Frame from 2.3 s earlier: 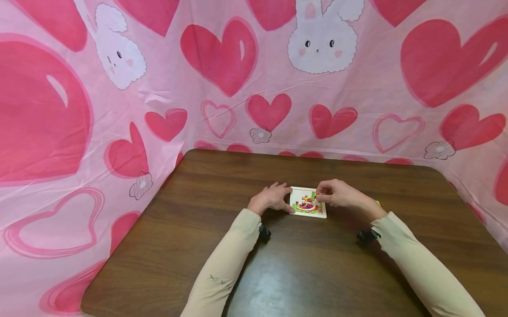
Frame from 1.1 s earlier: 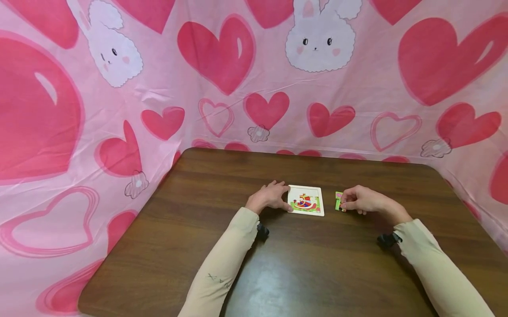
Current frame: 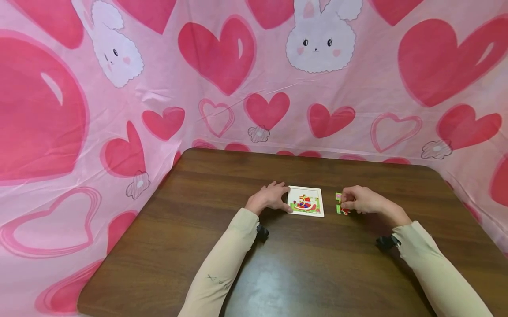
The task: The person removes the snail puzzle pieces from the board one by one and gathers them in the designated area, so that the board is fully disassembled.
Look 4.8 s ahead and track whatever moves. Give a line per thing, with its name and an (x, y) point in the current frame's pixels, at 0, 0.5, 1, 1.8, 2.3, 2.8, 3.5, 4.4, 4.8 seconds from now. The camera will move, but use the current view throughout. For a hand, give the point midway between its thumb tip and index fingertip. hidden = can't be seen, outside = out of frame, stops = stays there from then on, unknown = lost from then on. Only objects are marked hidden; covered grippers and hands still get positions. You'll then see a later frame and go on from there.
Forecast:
multicolored center puzzle piece: (304, 199) (304, 199) (304, 199) (305, 199) (305, 198) (305, 197) (308, 195) (338, 198) (347, 202)
right hand: (345, 207) (332, 204) (316, 199) (309, 202) (309, 202) (308, 199) (311, 196) (343, 199) (353, 201)

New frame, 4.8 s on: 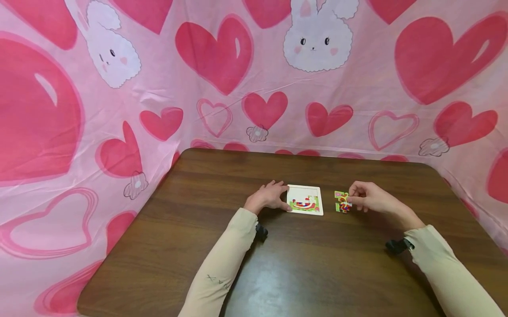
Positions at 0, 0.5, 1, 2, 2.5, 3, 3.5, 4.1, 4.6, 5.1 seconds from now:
multicolored center puzzle piece: (345, 202) (357, 209) stops
right hand: (351, 201) (362, 208) (363, 211) (341, 201) (328, 200) (320, 201) (317, 203) (317, 202) (317, 201) (314, 203)

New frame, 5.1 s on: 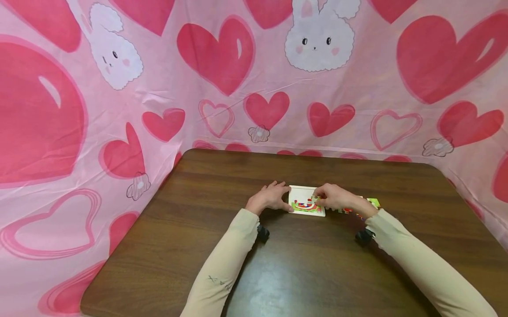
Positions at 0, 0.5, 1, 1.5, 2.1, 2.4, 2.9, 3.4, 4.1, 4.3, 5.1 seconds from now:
white and green puzzle piece: (315, 200) (316, 200) (321, 200) (338, 202) (357, 203) (364, 206) (374, 210) (377, 213) stops
right hand: (316, 204) (316, 204) (323, 206) (341, 207) (360, 207) (368, 210) (377, 213) (380, 214) (376, 213) (370, 212) (345, 207)

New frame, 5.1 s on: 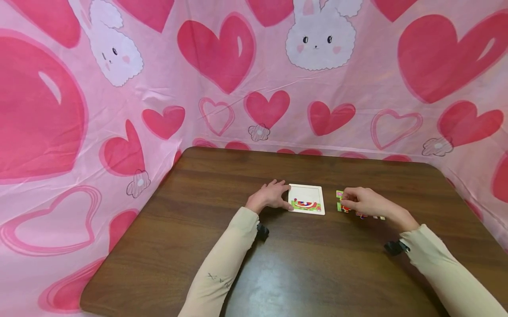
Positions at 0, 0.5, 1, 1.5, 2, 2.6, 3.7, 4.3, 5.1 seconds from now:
green corner puzzle piece: (297, 205) (297, 205) (297, 205) (297, 205) (297, 204) (297, 204) (298, 202) (312, 204) (334, 213)
right hand: (345, 206) (326, 205) (313, 207) (303, 206) (300, 207) (301, 207) (300, 201) (315, 202) (338, 212)

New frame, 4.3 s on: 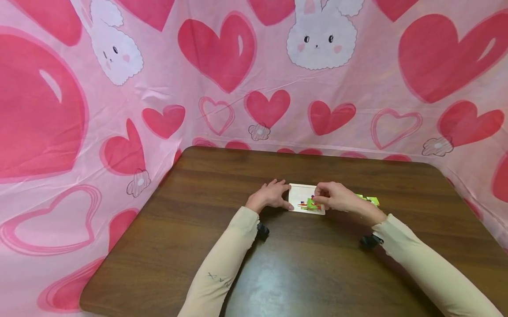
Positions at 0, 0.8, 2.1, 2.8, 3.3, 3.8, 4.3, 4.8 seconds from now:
green corner puzzle piece: (313, 203) (334, 212) (346, 221) stops
right hand: (316, 202) (339, 212) (343, 209) (321, 205) (312, 206) stops

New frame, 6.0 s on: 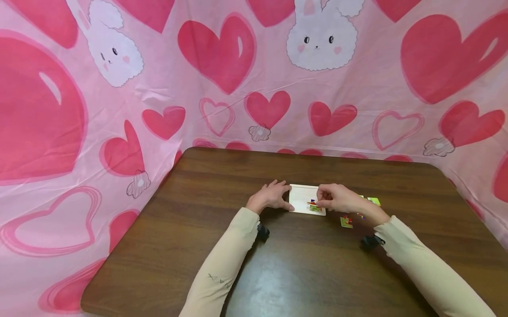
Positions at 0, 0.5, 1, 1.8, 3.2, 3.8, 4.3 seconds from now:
red striped puzzle piece: (314, 204) (334, 206) (350, 214) (363, 224) stops
right hand: (320, 206) (341, 209) (359, 217) (372, 224) (330, 211) (323, 211) (320, 210)

